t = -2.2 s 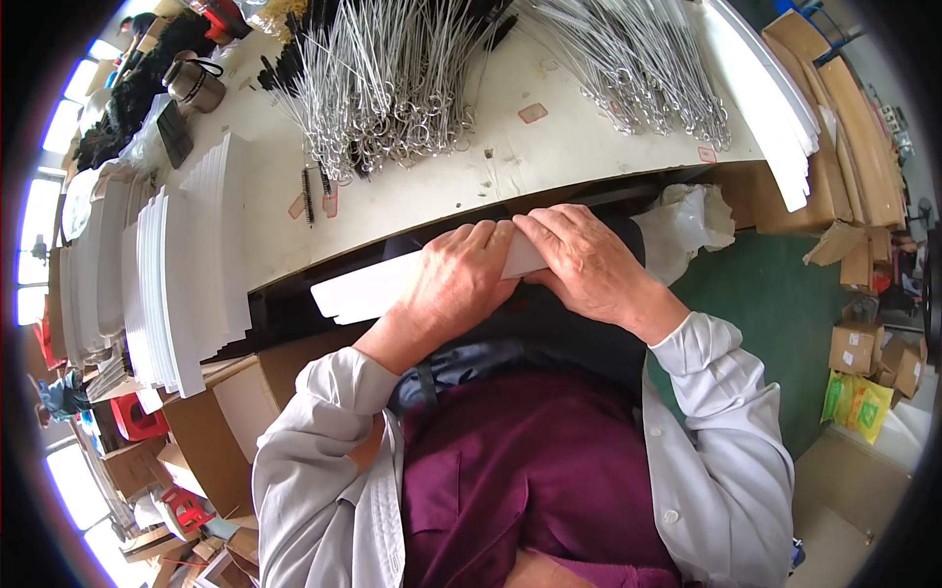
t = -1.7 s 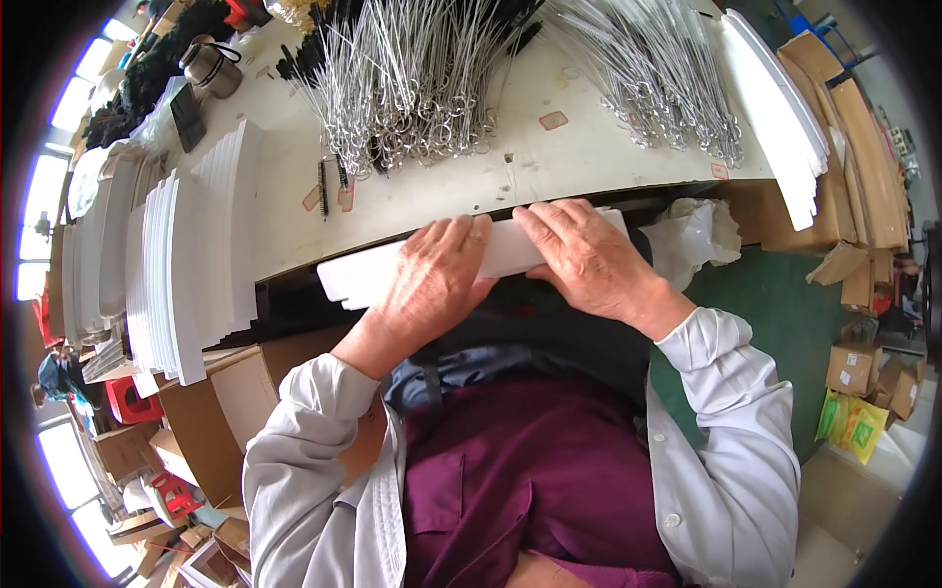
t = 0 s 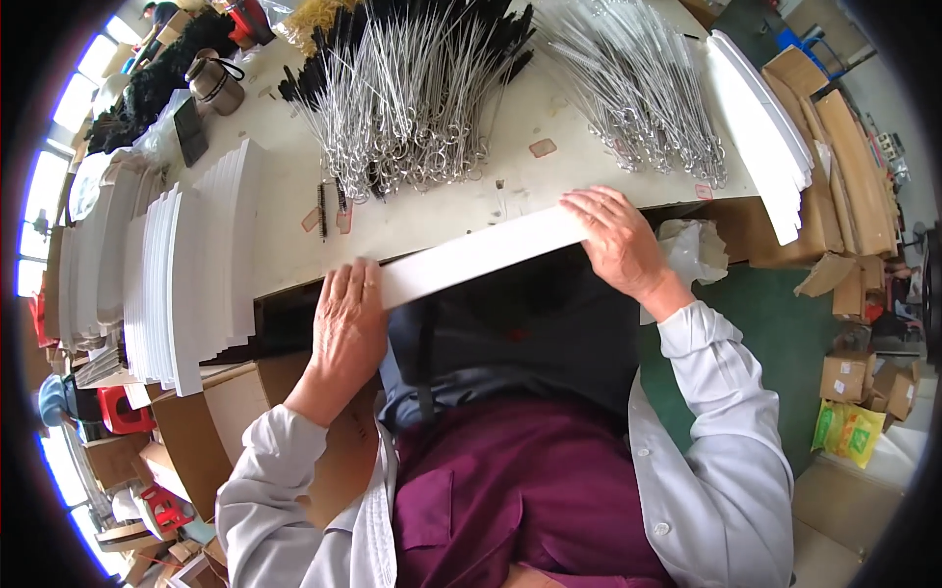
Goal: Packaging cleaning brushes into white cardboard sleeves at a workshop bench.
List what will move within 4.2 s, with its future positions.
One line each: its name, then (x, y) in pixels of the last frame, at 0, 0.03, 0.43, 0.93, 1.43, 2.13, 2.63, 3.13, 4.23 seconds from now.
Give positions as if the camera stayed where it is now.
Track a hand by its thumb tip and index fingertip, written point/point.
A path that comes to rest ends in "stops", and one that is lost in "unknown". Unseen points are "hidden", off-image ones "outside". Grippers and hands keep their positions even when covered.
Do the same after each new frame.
long white cardboard sleeve: (474, 256) (473, 263) (430, 299) (455, 311) (479, 316) (483, 329) (489, 334) (483, 337) (476, 328)
left hand: (377, 301)/(370, 254) (386, 314)/(379, 265) (469, 309)/(450, 252) (477, 326)/(458, 269) (498, 331)/(485, 285) (504, 334)/(476, 291) (505, 342)/(484, 314) (502, 345)/(480, 314) (498, 335)/(479, 302)
right hand: (579, 230)/(560, 197) (575, 236)/(554, 205) (529, 264)/(530, 224) (508, 298)/(513, 273) (497, 315)/(499, 316) (496, 316)/(495, 307) (501, 313)/(503, 315) (498, 319)/(501, 320) (490, 330)/(488, 296)

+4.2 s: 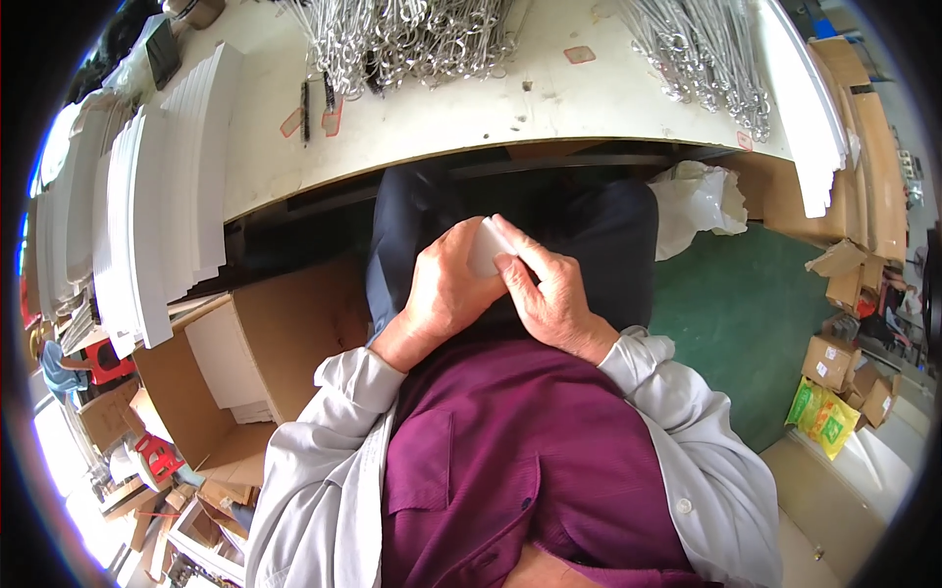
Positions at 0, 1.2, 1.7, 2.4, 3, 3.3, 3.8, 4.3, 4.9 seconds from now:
long white cardboard sleeve: (486, 254) (410, 251) (257, 162) (268, 98) (267, 107) stops
bunch of white-bristled wire brushes: hidden hidden hidden hidden (625, 35) (625, 28) (614, 18) (625, 41) (615, 139)
left hand: (506, 263)/(487, 223) (457, 252)/(441, 189) (314, 193)/(342, 138) (288, 174)/(332, 123) (411, 129)/(422, 104) (612, 51)/(590, 77) (620, 54)/(616, 77) (636, 75)/(629, 108) (587, 225)/(566, 271)
right hand: (500, 256)/(500, 217) (582, 162)/(592, 139) (636, 57)/(642, 61) (661, 63)/(663, 60) (632, 84)/(640, 88) (625, 81)/(633, 84) (642, 81)/(650, 48) (645, 64)/(647, 40) (642, 55)/(646, 31)

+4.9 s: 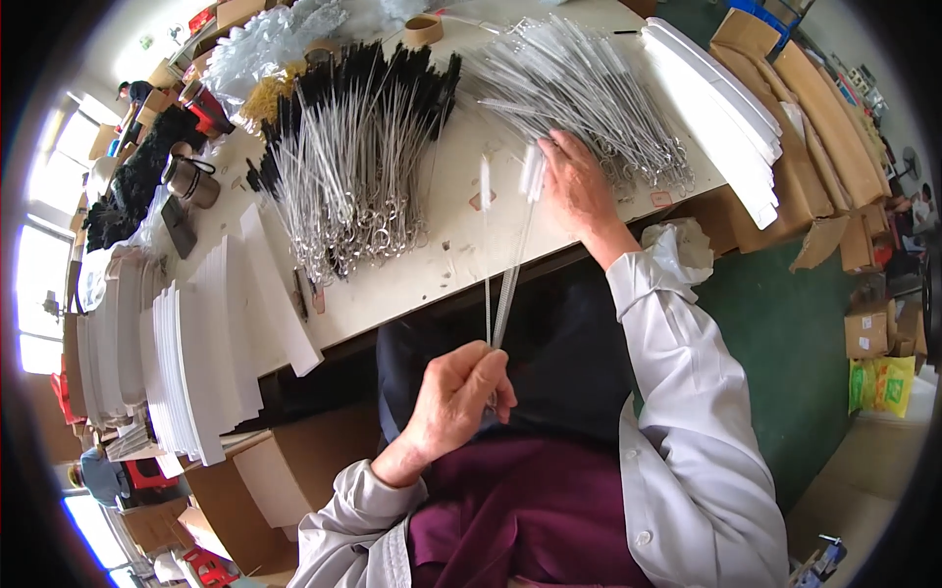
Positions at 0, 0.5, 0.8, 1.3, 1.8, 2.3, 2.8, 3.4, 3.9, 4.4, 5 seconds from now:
bunch of white-bristled wire brushes: (511, 272) (513, 276) (547, 264) (561, 245) (581, 249) (568, 250) (585, 236) (539, 203) (523, 213) (515, 217) (516, 216)
bunch of black-bristled wire brushes: hidden hidden hidden hidden hidden hidden hidden (335, 168) (298, 148) (278, 140) (224, 96)
left hand: (500, 350)/(499, 386) (489, 344)/(491, 382) (489, 335)/(513, 362) (471, 324)/(489, 321) (448, 314)/(466, 318) (497, 337)/(502, 359) (484, 320)/(501, 328) (366, 220)/(349, 221) (313, 206)/(318, 202) (265, 209)/(275, 208) (137, 174)/(157, 136)
right hand: (551, 162)/(548, 137) (533, 243)/(499, 232) (557, 231)/(533, 230) (578, 218)/(556, 219) (579, 240)/(558, 243) (569, 246)/(541, 253) (597, 217)/(568, 222) (536, 204)/(514, 214) (520, 214)/(502, 228) (511, 216)/(495, 235) (513, 217)/(493, 229)

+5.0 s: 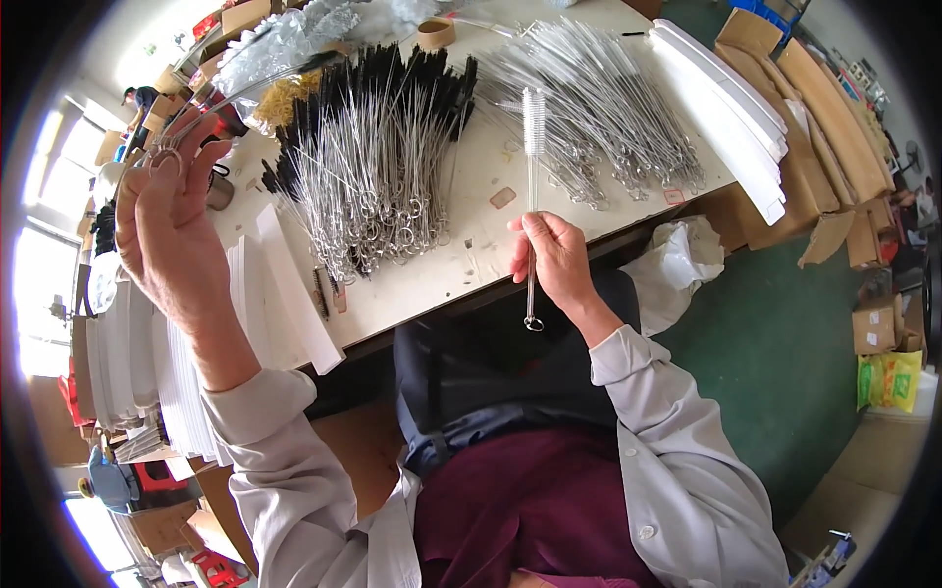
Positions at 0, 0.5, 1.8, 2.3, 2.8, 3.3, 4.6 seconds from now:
long white cardboard sleeve: (293, 290) (293, 290) (293, 290) (293, 290) (293, 290) (293, 290) (450, 320)
bunch of white-bristled wire brushes: (531, 213) (676, 159) (501, 266) (493, 267) (491, 279) (504, 288) (574, 237)
bunch of black-bristled wire brushes: (243, 94) (424, 239) (478, 306) (491, 300) (485, 284) (499, 293) (583, 262)
left hand: (153, 171)/(173, 134) (237, 224)/(305, 138) (437, 227)/(436, 244) (429, 218)/(427, 235) (408, 232)/(398, 243) (446, 304)/(446, 289) (397, 405)/(382, 365)
right hand: (529, 214)/(509, 227) (674, 164)/(642, 177) (514, 288)/(504, 315) (509, 289)/(493, 312) (534, 312)/(522, 322) (537, 317)/(527, 308) (578, 252)/(557, 262)

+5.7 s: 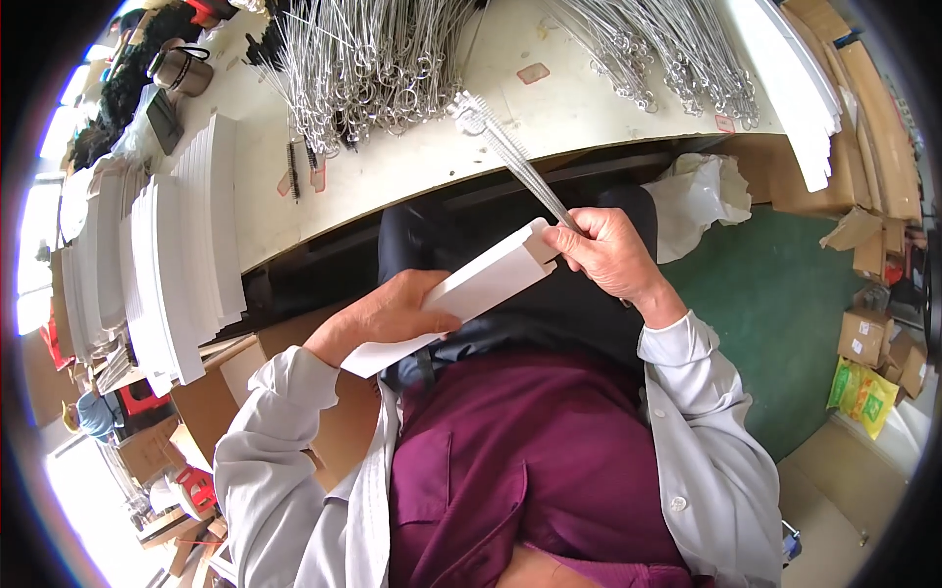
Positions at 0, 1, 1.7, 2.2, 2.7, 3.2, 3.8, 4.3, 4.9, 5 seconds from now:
long white cardboard sleeve: (453, 298) (384, 290) (355, 305) (410, 308) (420, 306) (435, 302) (443, 300) (446, 308) (468, 299) (470, 299)
bunch of white-bristled wire brushes: (545, 196) (568, 251) (573, 270) (530, 274) (532, 260) (537, 254) (526, 254) hidden hidden hidden
bunch of black-bristled wire brushes: (540, 200) (564, 256) (571, 276) (531, 279) (538, 266) (532, 264) (523, 249) hidden hidden hidden
left hand: (459, 325)/(465, 300) (415, 303)/(418, 242) (399, 313)/(429, 257) (456, 314)/(479, 262) (464, 306)/(472, 254) (474, 307)/(475, 250) (482, 308)/(480, 254) (489, 323)/(480, 263) (505, 312)/(496, 245) (505, 314)/(499, 249)
right hand: (543, 230)/(561, 253) (602, 262)/(600, 248) (606, 272)/(607, 267) (539, 277)/(562, 274) (572, 202)/(598, 217) (565, 220)/(553, 222) (529, 244)/(530, 238) (519, 278)/(513, 273) (530, 271)/(523, 247) (530, 270)/(524, 250)

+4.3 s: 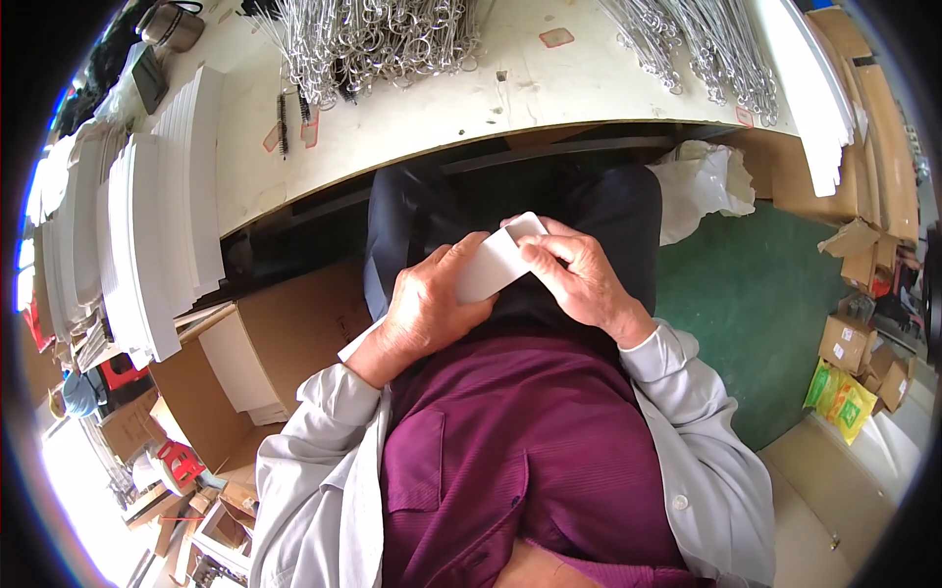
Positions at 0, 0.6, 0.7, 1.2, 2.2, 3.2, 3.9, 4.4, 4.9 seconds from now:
long white cardboard sleeve: (456, 281) (481, 271) (482, 272) (496, 272) (501, 267) (486, 261) (494, 251) (298, 222) (157, 209)
left hand: (486, 296)/(482, 232) (505, 286)/(501, 214) (506, 288)/(504, 218) (508, 288)/(512, 235) (509, 278)/(496, 238) (503, 272)/(479, 225) (508, 267)/(483, 222) (290, 261)/(275, 245) (159, 217)/(137, 210)
right hand: (525, 250)/(516, 244) (537, 244)/(530, 218) (536, 243)/(530, 222) (535, 246)/(519, 247) (520, 241)/(518, 249) (495, 264)/(495, 222) (505, 247)/(493, 211) (549, 129)/(542, 112) (550, 101)/(547, 93)

